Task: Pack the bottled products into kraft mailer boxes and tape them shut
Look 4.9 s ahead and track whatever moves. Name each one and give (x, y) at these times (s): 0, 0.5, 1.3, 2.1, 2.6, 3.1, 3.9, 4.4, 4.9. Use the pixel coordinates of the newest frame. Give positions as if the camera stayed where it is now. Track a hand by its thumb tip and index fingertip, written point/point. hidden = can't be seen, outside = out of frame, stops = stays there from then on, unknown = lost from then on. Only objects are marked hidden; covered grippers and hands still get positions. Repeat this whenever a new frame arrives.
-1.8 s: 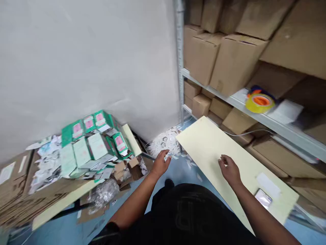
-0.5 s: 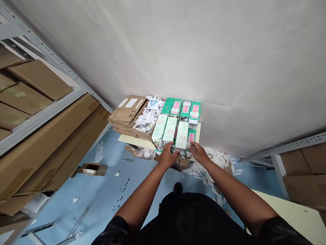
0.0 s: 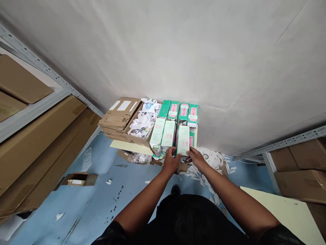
green and white product box: (183, 140) (188, 143) (289, 211) outside outside outside outside outside outside
left hand: (179, 154)/(176, 149) (183, 155)/(180, 147) (270, 217)/(262, 199) outside outside outside outside outside outside
right hand: (186, 152)/(184, 149) (189, 157)/(188, 149) (285, 221)/(276, 209) outside outside outside outside outside outside

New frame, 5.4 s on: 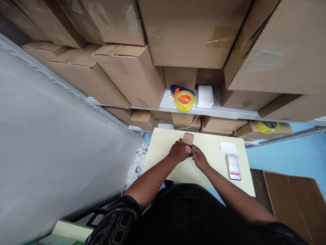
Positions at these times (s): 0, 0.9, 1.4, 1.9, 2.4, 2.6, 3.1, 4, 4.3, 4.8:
green and white product box: (188, 147) (183, 150) (183, 150) (182, 143) stops
pink bottle: (188, 149) (176, 142) (176, 143) (194, 145) (196, 149) (191, 149) (191, 154) (190, 152) (188, 154) (189, 156)
left hand: (189, 154)/(186, 150) (168, 143)/(165, 139) (159, 147)/(162, 144) (176, 151)/(186, 150) (186, 160)/(193, 155) (182, 156)/(197, 162) (183, 161)/(190, 155) (183, 161)/(187, 156) (181, 159)/(190, 158) (182, 159)/(193, 161)
right hand: (192, 154)/(191, 144) (186, 155)/(188, 145) (184, 156)/(187, 145) (197, 150)/(194, 140) (197, 146)/(195, 139) (198, 147)/(194, 142) (195, 149)/(195, 141) (192, 149)/(192, 142) (196, 147)/(192, 143) (193, 147)/(190, 144)

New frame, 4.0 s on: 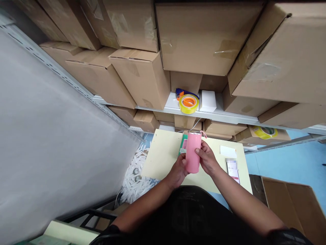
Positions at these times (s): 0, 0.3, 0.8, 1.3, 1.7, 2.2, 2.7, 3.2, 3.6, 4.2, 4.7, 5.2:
green and white product box: (183, 144) (183, 144) (183, 144) (183, 144) (183, 144) (183, 144) (183, 144) (186, 145) (188, 149) (182, 160) (179, 162) (179, 161)
pink bottle: (193, 152) (191, 154) (191, 156) (194, 158) (195, 155) (197, 157) (205, 149) (210, 152) (213, 145) (188, 148) (186, 155) (183, 158)
left hand: (186, 160)/(190, 157) (184, 159)/(193, 158) (185, 159)/(195, 162) (186, 162)/(195, 161) (192, 164)/(192, 155) (187, 158)/(201, 163) (190, 146)/(193, 151) (190, 144)/(183, 136) (186, 156)/(184, 143) (182, 167)/(180, 153) stops
right hand: (196, 149)/(195, 142) (199, 147)/(195, 144) (196, 148)/(193, 144) (201, 149)/(196, 145) (202, 147)/(199, 140) (215, 142)/(201, 138) (212, 142)/(210, 136) (213, 147)/(216, 141) (220, 139)/(222, 135) (188, 151)/(195, 141) (187, 162)/(190, 147) (182, 162)/(183, 152)

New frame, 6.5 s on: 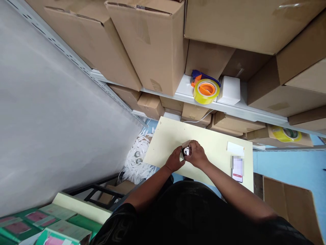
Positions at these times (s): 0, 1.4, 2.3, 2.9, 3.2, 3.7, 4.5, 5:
green and white product box: (185, 153) (189, 151) (189, 153) (184, 145) (171, 128) (166, 121) stops
left hand: (183, 160)/(183, 146) (186, 158)/(186, 151) (183, 162)/(182, 151) (180, 152)/(178, 143) (169, 134)/(168, 126) (164, 129)/(163, 120) (175, 160)/(176, 158) (182, 158)/(183, 155)
right hand: (187, 155)/(189, 146) (192, 152)/(192, 149) (195, 159)/(195, 153) (186, 153)/(186, 145) (174, 135)/(175, 129) (168, 130)/(172, 124) (199, 156)/(198, 154) (206, 117)/(209, 104)

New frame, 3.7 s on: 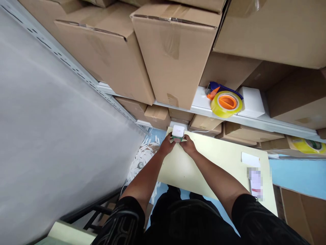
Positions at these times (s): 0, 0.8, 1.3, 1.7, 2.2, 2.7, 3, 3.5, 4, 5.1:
tape dispenser with yellow roll: (226, 101) (226, 101) (226, 101) (223, 100) (223, 101) (243, 128) (250, 169) (234, 181) (235, 182) (237, 185)
left hand: (176, 141)/(173, 132) (192, 178)/(191, 175) (201, 176)/(200, 173) (189, 183)/(189, 180) (186, 188)/(186, 183) (184, 189)/(184, 184) (185, 185)/(186, 182) (180, 184)/(181, 182) (180, 184)/(181, 181) (185, 182)/(186, 180)
right hand: (180, 143)/(182, 136) (218, 173)/(215, 170) (234, 134)/(235, 119) (214, 113)/(224, 103) (216, 112)/(224, 104) (233, 143)/(243, 137) (240, 180)/(250, 179) (228, 185)/(235, 186) (228, 186)/(236, 185) (237, 197)/(237, 197)

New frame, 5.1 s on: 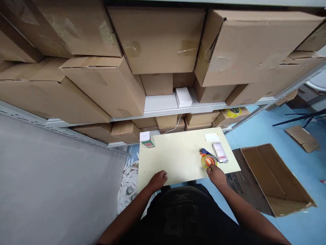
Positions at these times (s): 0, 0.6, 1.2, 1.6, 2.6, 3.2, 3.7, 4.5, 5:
left hand: (167, 177)/(167, 176) (175, 176)/(176, 175) (173, 193)/(172, 190) (164, 220)/(162, 216) unknown
right hand: (209, 169)/(209, 169) (209, 156)/(210, 159) (197, 156)/(199, 158) (181, 169)/(183, 169) outside unknown

